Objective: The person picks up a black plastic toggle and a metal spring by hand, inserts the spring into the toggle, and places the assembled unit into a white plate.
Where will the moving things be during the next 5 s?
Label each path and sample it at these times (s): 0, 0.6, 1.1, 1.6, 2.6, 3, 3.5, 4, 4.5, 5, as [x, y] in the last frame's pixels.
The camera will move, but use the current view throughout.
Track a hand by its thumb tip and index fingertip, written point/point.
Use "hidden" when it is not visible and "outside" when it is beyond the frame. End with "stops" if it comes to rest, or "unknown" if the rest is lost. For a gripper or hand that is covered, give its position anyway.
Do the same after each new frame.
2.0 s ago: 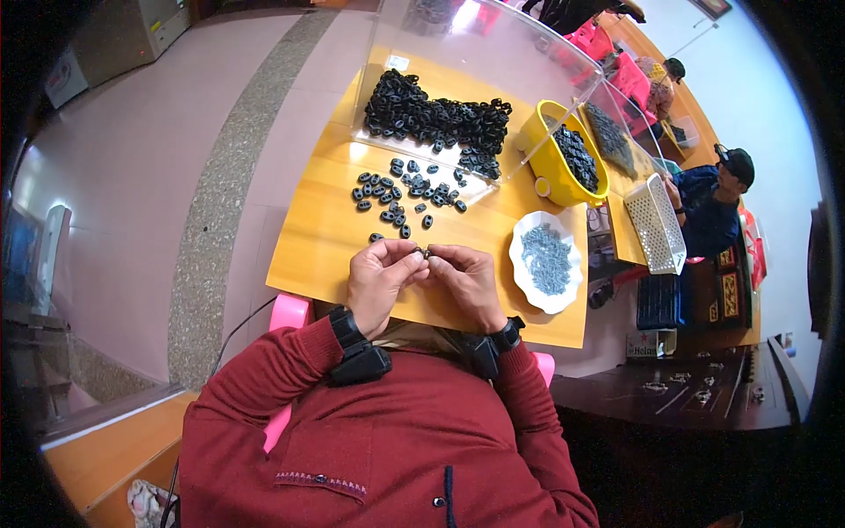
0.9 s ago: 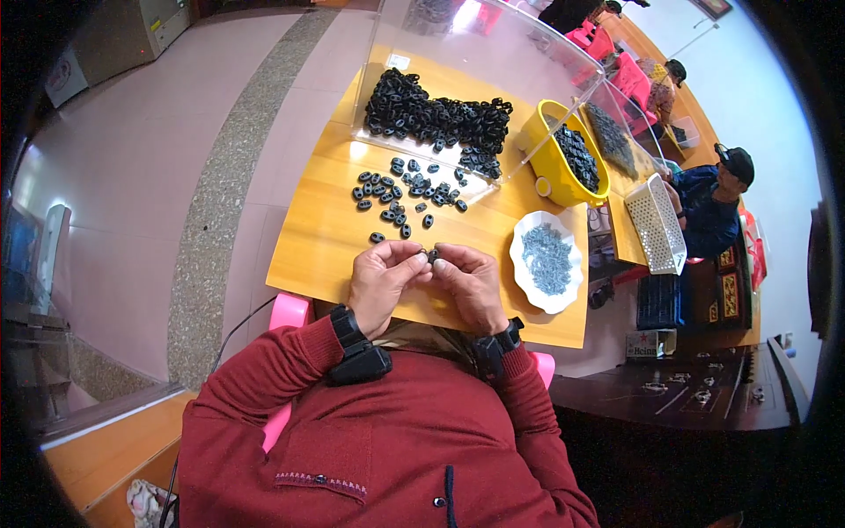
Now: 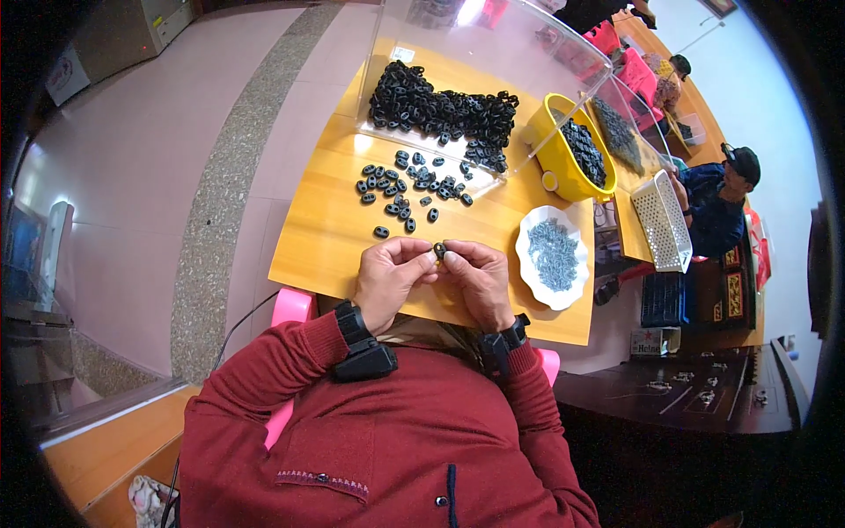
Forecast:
small black toggle plunger: hidden hidden hidden hidden hidden hidden [454, 195] [453, 224] [443, 262] [451, 279]
right hand: [450, 256]/[442, 245] [452, 257]/[443, 249] [455, 263]/[448, 256] [456, 257]/[448, 249] [570, 209]/[564, 200] [529, 186]/[525, 180] [461, 202]/[461, 193] [460, 228]/[459, 228] [448, 268]/[443, 262] [500, 269]/[498, 265]

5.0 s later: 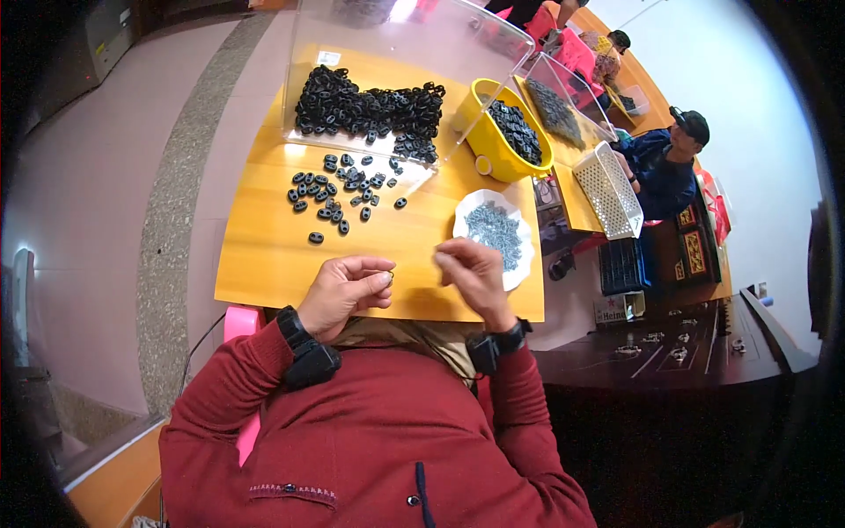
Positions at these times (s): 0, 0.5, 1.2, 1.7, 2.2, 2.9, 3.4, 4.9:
small metal spring: hidden hidden hidden [474, 241] [395, 265] stops
right hand: [440, 258]/[438, 255] [483, 252]/[486, 246] [482, 246]/[483, 246] [475, 246]/[475, 242] [404, 265]/[397, 263] [404, 264]/[398, 261] [401, 265]/[396, 263] [400, 266]/[394, 270]

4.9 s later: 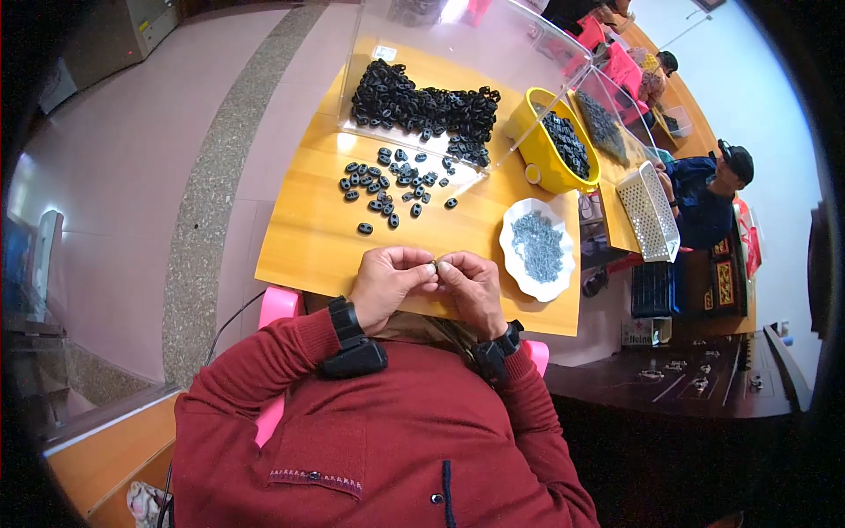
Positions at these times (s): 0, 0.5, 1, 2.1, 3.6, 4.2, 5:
black oval toggle housing: [450, 203] [450, 203] hidden [430, 247] [440, 249] stops
small black toggle plunger: [434, 264] [429, 257] stops
left hand: [430, 267]/[430, 258] [426, 262]/[426, 255] [425, 258]/[425, 253] stops
right hand: [444, 265]/[437, 268] [456, 242]/[450, 243] [456, 209]/[455, 205] [438, 259]/[429, 247] [446, 259]/[441, 241] stops

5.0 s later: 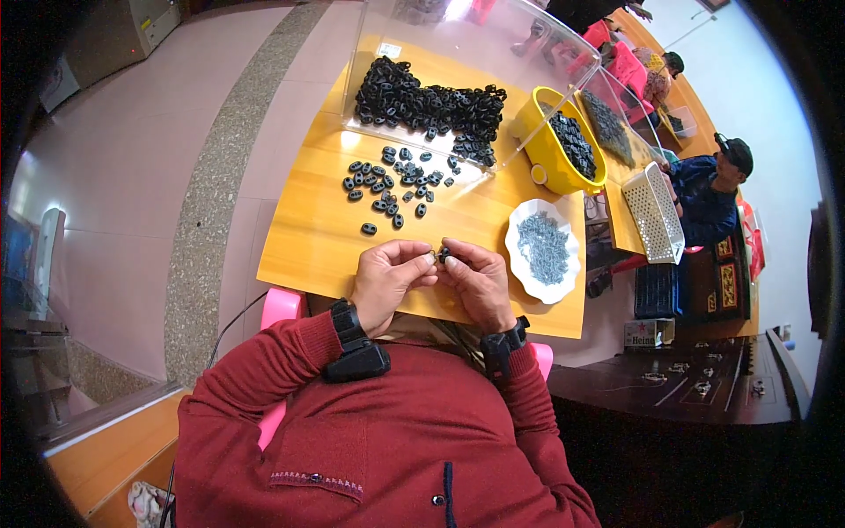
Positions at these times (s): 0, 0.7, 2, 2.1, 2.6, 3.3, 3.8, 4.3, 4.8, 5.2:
black oval toggle housing: [444, 255] [445, 253] [444, 260] [446, 261] [479, 242] hidden hidden hidden hidden hidden
small black toggle plunger: [449, 182] [449, 182] [449, 182] [449, 182] [449, 182] [449, 182] [448, 179] [432, 249] [435, 265] hidden
right hand: [452, 260]/[445, 241] [455, 259]/[447, 246] [454, 267]/[445, 256] [454, 267]/[445, 256] [490, 246]/[484, 238] [523, 171]/[521, 168] [453, 187]/[452, 181] [437, 247]/[433, 256] [520, 246]/[524, 238] [528, 250]/[527, 246]

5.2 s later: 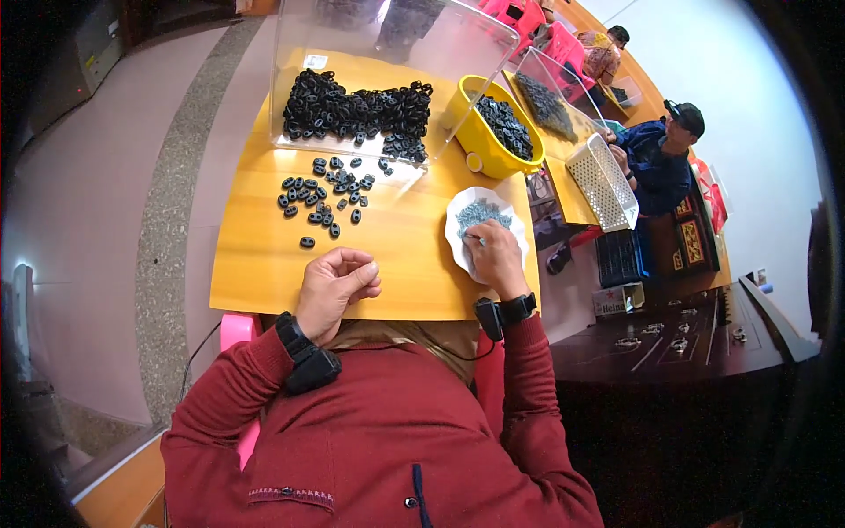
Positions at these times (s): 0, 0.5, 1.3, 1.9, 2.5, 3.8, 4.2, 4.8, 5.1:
small metal spring: hidden hidden hidden hidden hidden [478, 230] [478, 237] [425, 257] [391, 270]
left hand: [372, 265]/[371, 261] [375, 271]/[375, 266] [379, 278]/[381, 272] stops
right hand: [472, 239]/[471, 235] [471, 241]/[468, 235] [471, 241]/[473, 242] [474, 237]/[470, 228] [473, 230]/[472, 229] [484, 239]/[482, 233] [481, 244]/[481, 237] [430, 267]/[425, 261] [400, 272]/[394, 267]

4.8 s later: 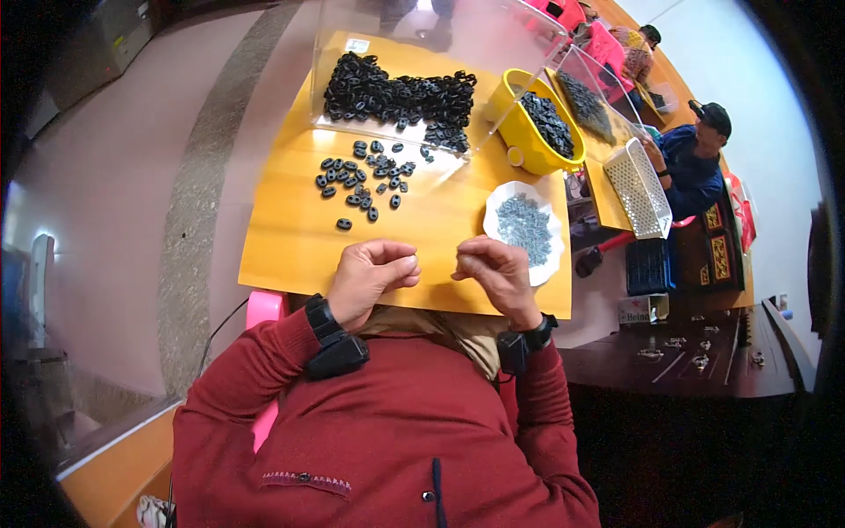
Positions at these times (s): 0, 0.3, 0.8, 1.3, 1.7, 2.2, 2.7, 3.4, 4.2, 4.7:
black oval toggle housing: [395, 201] [395, 201] [395, 201] [395, 201] [395, 201] [395, 201] [395, 201] [393, 202] [422, 229] [418, 235]
small black toggle plunger: hidden [414, 256] [414, 256] [416, 254] [416, 254] [415, 257] [415, 256] [400, 239] stops
small metal spring: [461, 248] [427, 258] [419, 257] [419, 254] [419, 254] [418, 257] [418, 256] [407, 238] stops
left hand: [411, 260]/[413, 252] [407, 259]/[412, 250] [408, 258]/[413, 249] [408, 257]/[412, 249] [409, 256]/[412, 249] [409, 258]/[412, 251] [409, 257]/[412, 250] [394, 242]/[396, 236] stops
right hand: [466, 259]/[461, 251] [435, 261]/[429, 256] [424, 258]/[421, 256] [427, 253]/[422, 255] [428, 253]/[424, 254] [425, 256]/[421, 258] [426, 256]/[422, 257] [401, 209]/[400, 198] [431, 233]/[423, 218] [428, 240]/[419, 225]

